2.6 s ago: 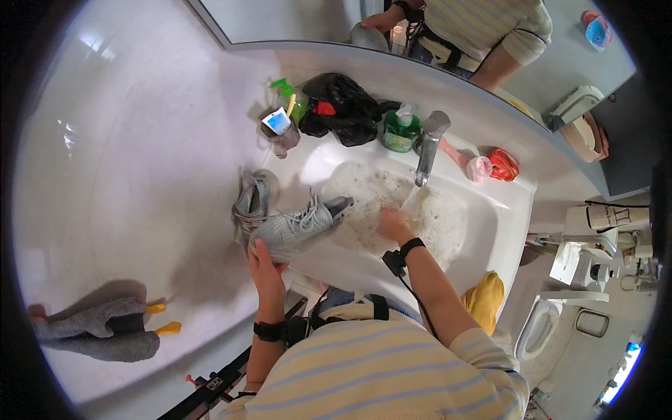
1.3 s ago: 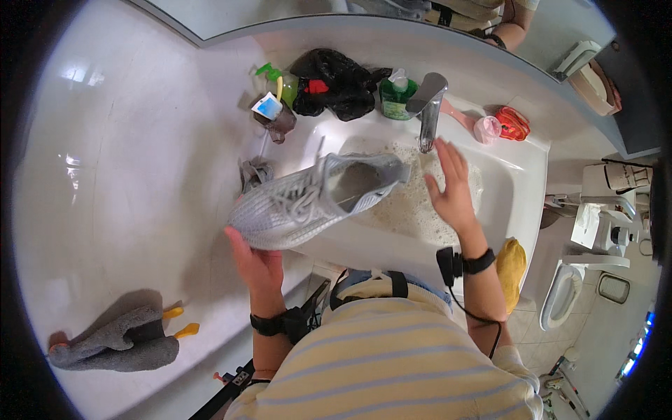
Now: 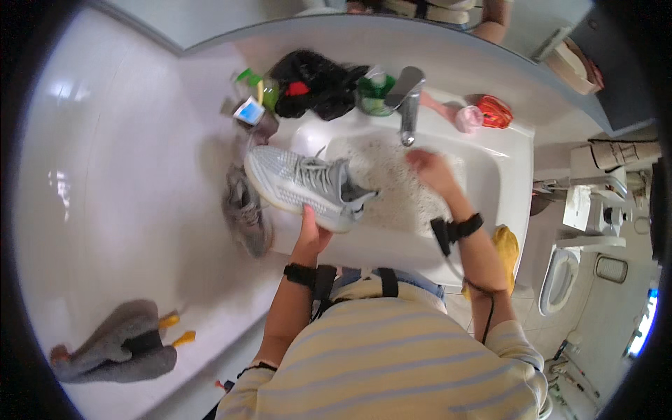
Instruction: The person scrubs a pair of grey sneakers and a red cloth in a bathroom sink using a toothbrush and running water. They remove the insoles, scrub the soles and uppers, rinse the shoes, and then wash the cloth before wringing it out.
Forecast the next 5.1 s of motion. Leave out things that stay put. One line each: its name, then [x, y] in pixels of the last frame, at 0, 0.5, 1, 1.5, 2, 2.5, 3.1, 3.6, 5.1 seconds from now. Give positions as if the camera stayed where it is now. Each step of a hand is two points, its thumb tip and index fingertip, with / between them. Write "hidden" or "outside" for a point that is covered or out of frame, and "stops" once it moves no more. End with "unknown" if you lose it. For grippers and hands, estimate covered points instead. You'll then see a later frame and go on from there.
grey sneaker with yellow sole: [309, 188] [296, 195] [352, 185] [332, 176] [320, 179] [316, 172] [322, 180] [356, 180] [340, 184]
pink scrubbing brush: [439, 107] [430, 110] [379, 211] [365, 209] [360, 204] [364, 185] [362, 184] [379, 223] [424, 105]
left hand: [300, 205]/[320, 189] [284, 206]/[308, 189] [342, 199]/[356, 200] [318, 186]/[335, 184] [306, 193]/[325, 179] [302, 186]/[318, 172] [311, 196]/[332, 182] [349, 206]/[346, 173] [338, 207]/[316, 180]
right hand: [412, 162]/[409, 159] [431, 122]/[436, 116] [394, 208]/[396, 202] [380, 217]/[378, 212] [381, 211]/[374, 203] [376, 200]/[376, 191] [375, 201]/[378, 194] [368, 227]/[386, 231] [432, 117]/[431, 98]

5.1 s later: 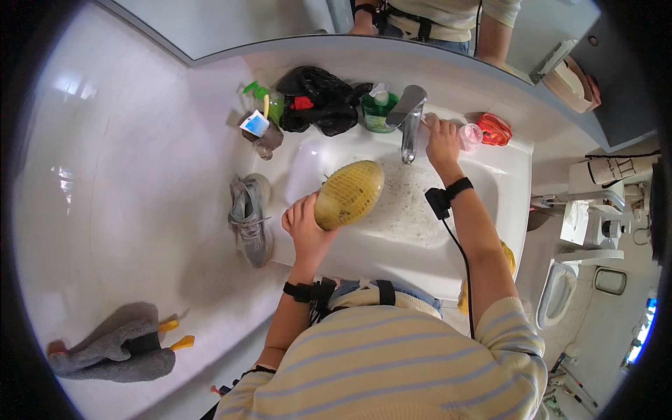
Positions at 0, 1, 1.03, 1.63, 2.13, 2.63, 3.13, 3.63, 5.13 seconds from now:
grey sneaker with yellow sole: [342, 197] [348, 193] [346, 193] [343, 189] [339, 192] [338, 193] [324, 195] [319, 197] [390, 174]
left hand: [339, 220]/[319, 193] [340, 215]/[330, 183] [339, 215]/[328, 183] [330, 217]/[314, 182] [326, 217]/[312, 185] [328, 217]/[314, 186] [314, 223]/[294, 192] [311, 226]/[289, 197] [386, 193]/[377, 173]
right hand: [433, 134]/[433, 114] [364, 204]/[378, 182] [363, 205]/[377, 182] [364, 215]/[368, 207] [359, 213]/[362, 208] [365, 212]/[368, 209] [398, 203]/[400, 193] [421, 189]/[424, 179] [392, 181]/[396, 162]

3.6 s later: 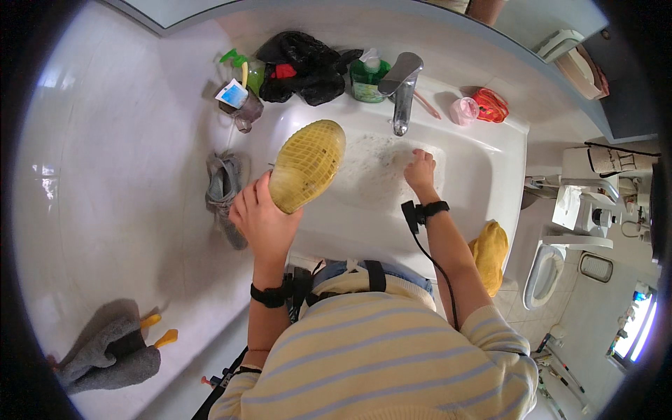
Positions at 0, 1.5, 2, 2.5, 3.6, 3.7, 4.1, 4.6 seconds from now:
grey sneaker with yellow sole: [301, 172] [377, 147] [367, 168] [361, 164] [369, 168] [367, 168] [371, 168] [379, 167]
left hand: [293, 204]/[268, 173] [373, 166]/[363, 145] [359, 190]/[347, 164] [357, 186]/[340, 163] [370, 192]/[347, 168] [369, 194]/[345, 170] [376, 187]/[358, 173] [378, 174]/[382, 169]
right hand: [409, 163]/[413, 153] [379, 155]/[384, 134] [412, 119]/[402, 118] [387, 126]/[381, 126] [397, 80]/[391, 65] [404, 83]/[395, 66] [419, 117]/[424, 95] [397, 150]/[393, 148]

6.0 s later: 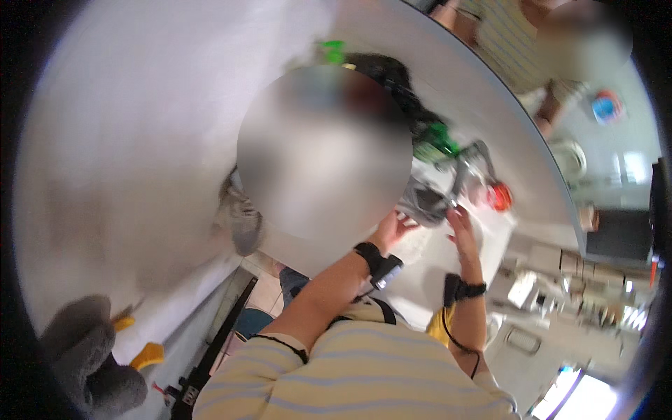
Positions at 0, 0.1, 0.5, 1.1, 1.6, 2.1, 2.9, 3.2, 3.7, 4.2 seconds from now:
grey sneaker with yellow sole: [419, 199] [406, 195] [406, 203] [417, 218] [421, 214] [420, 212] [427, 219] [410, 222] [392, 210] [394, 209]
left hand: [392, 196]/[405, 199] [390, 197]/[406, 201] [390, 205]/[408, 210] [385, 201]/[389, 203] [382, 197]/[393, 199] [384, 197]/[398, 199] [385, 198]/[394, 199] [375, 194]/[375, 189] [410, 204]/[386, 163] [391, 204]/[382, 174]
right hand: [452, 214]/[457, 207] [451, 213]/[448, 211] [443, 214]/[448, 208] [448, 224]/[450, 217] [457, 210]/[453, 214] [459, 205]/[452, 213] [469, 217]/[460, 222] [453, 227]/[438, 226] [405, 217]/[383, 211] [427, 221]/[406, 210]

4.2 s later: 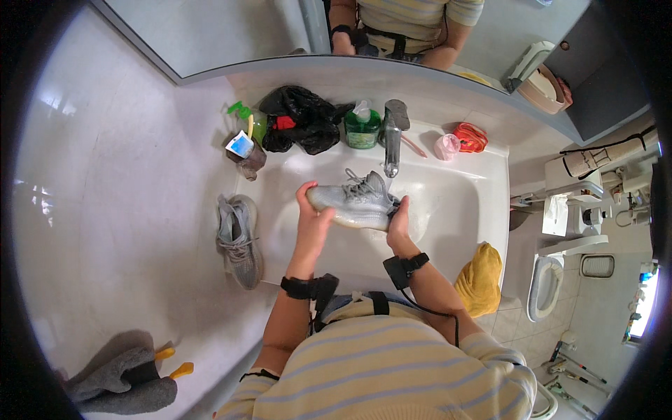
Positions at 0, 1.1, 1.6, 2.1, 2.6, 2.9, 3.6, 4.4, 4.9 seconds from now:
grey sneaker with yellow sole: [355, 203] [360, 205] [367, 209] [391, 197] [408, 193] [409, 191] [413, 196] [403, 192] [379, 196]
left hand: [330, 203]/[316, 183] [312, 207]/[327, 205] [317, 212]/[333, 208] [346, 202]/[363, 199] [371, 194]/[387, 192] [382, 200]/[396, 199] [375, 197]/[387, 195] [370, 199]/[382, 196] [332, 193]/[331, 180]
right hand: [403, 195]/[381, 196] [419, 178]/[401, 187] [422, 181]/[405, 187] [414, 194]/[423, 168] [422, 191]/[433, 164] [415, 186]/[424, 163] [426, 200]/[442, 174] [418, 179]/[428, 165] [422, 202]/[416, 186]

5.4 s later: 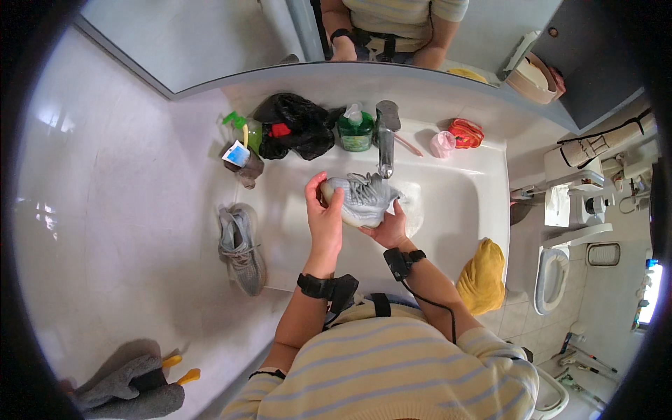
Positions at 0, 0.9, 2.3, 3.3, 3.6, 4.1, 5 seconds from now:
grey sneaker with yellow sole: [362, 199] [357, 209] [395, 197] [376, 193] [373, 199] [369, 201] [325, 213]
left hand: [341, 190]/[326, 174] [315, 212]/[315, 200] [368, 200]/[382, 197] [330, 197]/[345, 184] [365, 198]/[341, 178] [382, 218]/[357, 182] [352, 251]/[368, 247]
right hand: [391, 201]/[367, 199] [398, 195]/[390, 194] [419, 174]/[427, 166] [424, 187]/[415, 186] [407, 206]/[391, 204] [390, 205]/[382, 203] [383, 229]/[377, 210]

